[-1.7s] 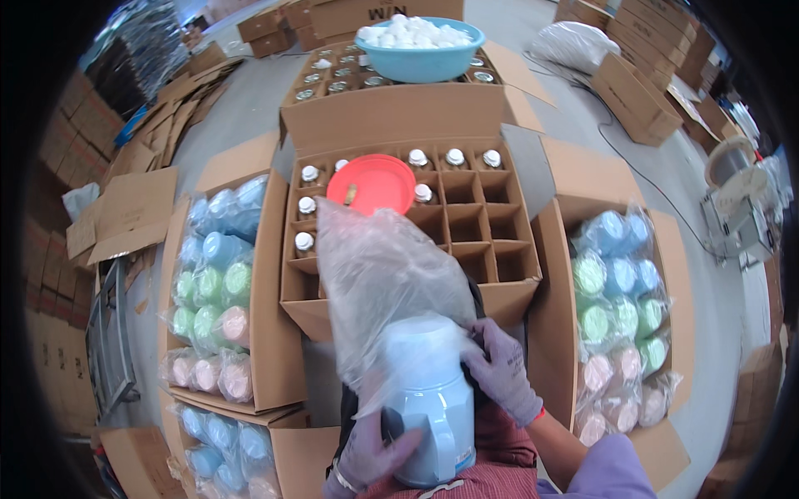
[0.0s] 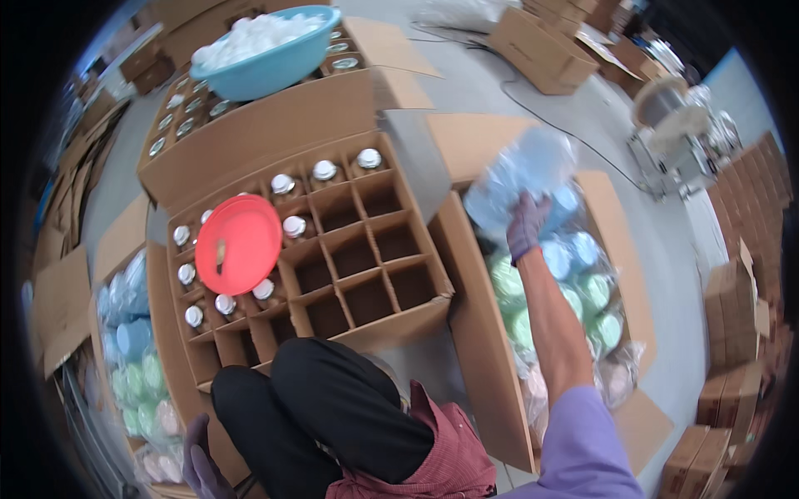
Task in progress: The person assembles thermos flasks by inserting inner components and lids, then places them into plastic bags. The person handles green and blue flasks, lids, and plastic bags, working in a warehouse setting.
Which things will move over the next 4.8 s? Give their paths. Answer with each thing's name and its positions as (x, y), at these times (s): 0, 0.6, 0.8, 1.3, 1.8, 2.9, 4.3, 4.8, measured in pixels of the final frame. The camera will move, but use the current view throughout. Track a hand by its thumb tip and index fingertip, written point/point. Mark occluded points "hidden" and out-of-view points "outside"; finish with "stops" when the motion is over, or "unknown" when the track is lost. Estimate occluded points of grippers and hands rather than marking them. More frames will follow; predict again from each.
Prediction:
pink flask in plastic wrap: hidden outside outside outside outside (93, 374) (140, 335) (140, 335)
light blue flask shell: (135, 338) (135, 338) (135, 338) (135, 338) (135, 338) hidden (113, 299) (135, 347)
small blue cup lid: (126, 338) (126, 338) (126, 338) (126, 338) (126, 338) hidden hidden (221, 265)
left hand: (201, 453)/(199, 424) outside outside outside outside (111, 382)/(117, 373) (113, 315)/(95, 302) (133, 350)/(116, 336)
right hand: (514, 193)/(529, 188) (500, 222)/(496, 220) (498, 233)/(497, 226) (472, 258)/(471, 246) (438, 272)/(433, 267) (167, 321)/(168, 311) (129, 326)/(134, 291) (222, 277)/(210, 252)

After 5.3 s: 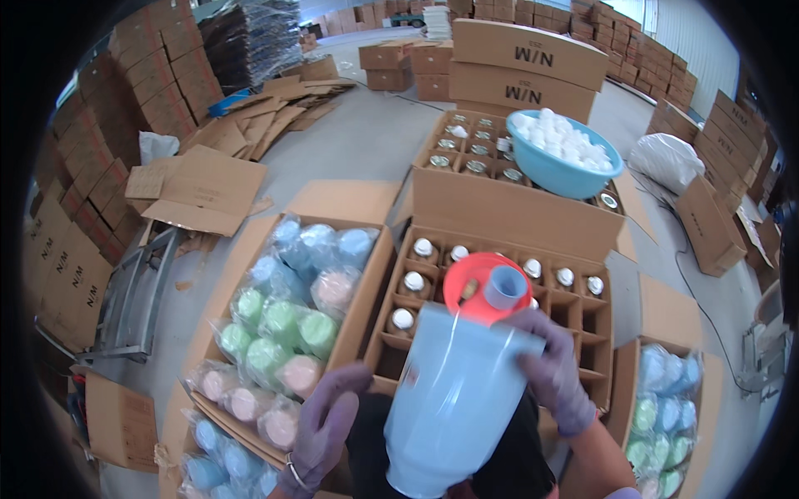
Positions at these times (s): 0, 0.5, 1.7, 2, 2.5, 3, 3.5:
light blue flask shell: (456, 397) outside (472, 484) (472, 484) (472, 484) (472, 484) outside
blue flask base with black center: hidden (499, 487) (446, 316) (417, 371) (428, 360) (428, 362) hidden
red plastic plate: (487, 289) (487, 289) (487, 289) (509, 303) (584, 333) stops
silver glass liner with white stopper: (532, 306) (532, 306) (532, 306) (531, 307) (529, 309) (535, 296) (485, 417)
left hand: (354, 400)/(361, 370) (439, 477)/(448, 447) (436, 335)/(413, 315) (394, 354)/(389, 348) (410, 356)/(408, 345) (459, 324)/(465, 320) (438, 387)/(453, 355)
right hand: (501, 361)/(498, 335) outside/(503, 479) (473, 307)/(444, 353) (512, 353)/(509, 344) (529, 328)/(531, 319) (534, 306)/(537, 283) (526, 475)/(536, 435)

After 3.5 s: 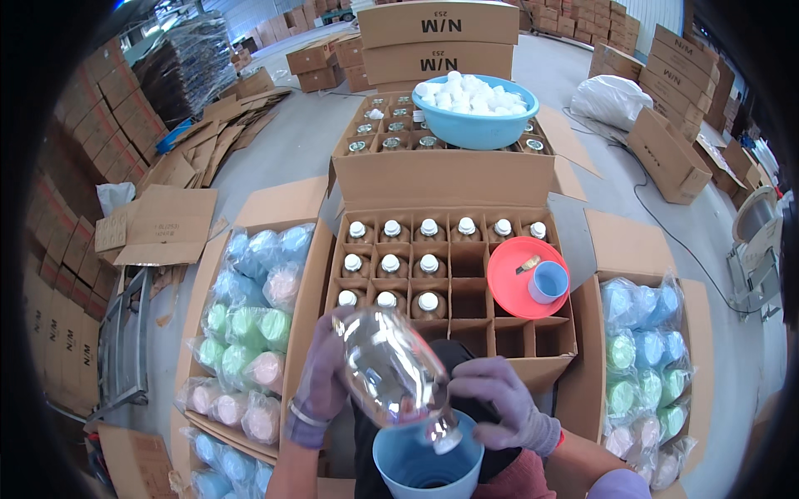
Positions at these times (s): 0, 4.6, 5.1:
light blue flask shell: (428, 464) (334, 466) (334, 466)
silver glass liner with white stopper: (391, 371) (353, 467) (352, 465)
left hand: (339, 346)/(363, 317) (359, 464)/(341, 437) (354, 467)/(338, 438)
right hand: (461, 430)/(453, 384) (346, 481)/(334, 443) (345, 486)/(328, 442)

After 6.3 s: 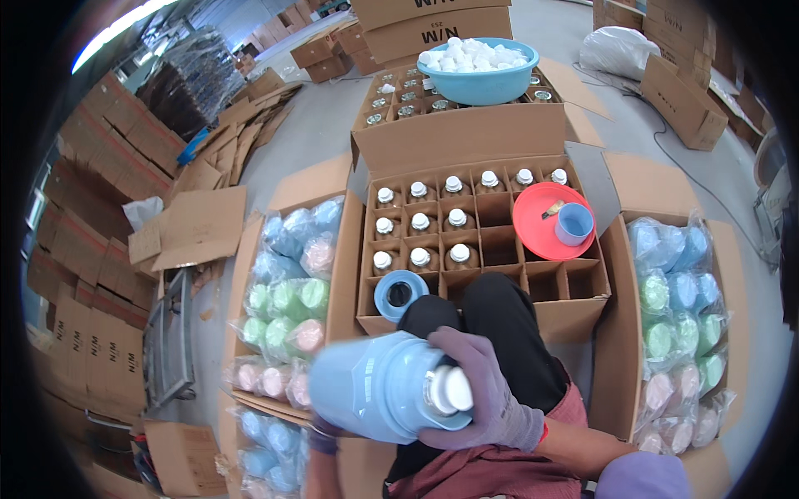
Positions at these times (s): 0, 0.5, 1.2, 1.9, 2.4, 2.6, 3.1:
light blue flask shell: (381, 388) (438, 407) (455, 425) (455, 425) (455, 425) (460, 427) (470, 443)
blue flask base with black center: (401, 296) (401, 296) (411, 293) (388, 272) (443, 359) (454, 373) (462, 396)
silver glass liner with white stopper: (443, 389) (445, 400) (450, 400) (454, 401) (454, 401) hidden hidden
left hand: (343, 385)/(347, 365) (451, 412)/(447, 386) (366, 287)/(371, 281) (370, 291)/(375, 285) (430, 405)/(434, 354) (434, 426)/(447, 373) (471, 447)/(463, 399)
right hand: (417, 431)/(439, 344) (421, 297)/(410, 285) (414, 303)/(403, 311) (424, 278)/(416, 248) (515, 295)/(499, 288) (480, 343)/(460, 333) (483, 366)/(455, 374)

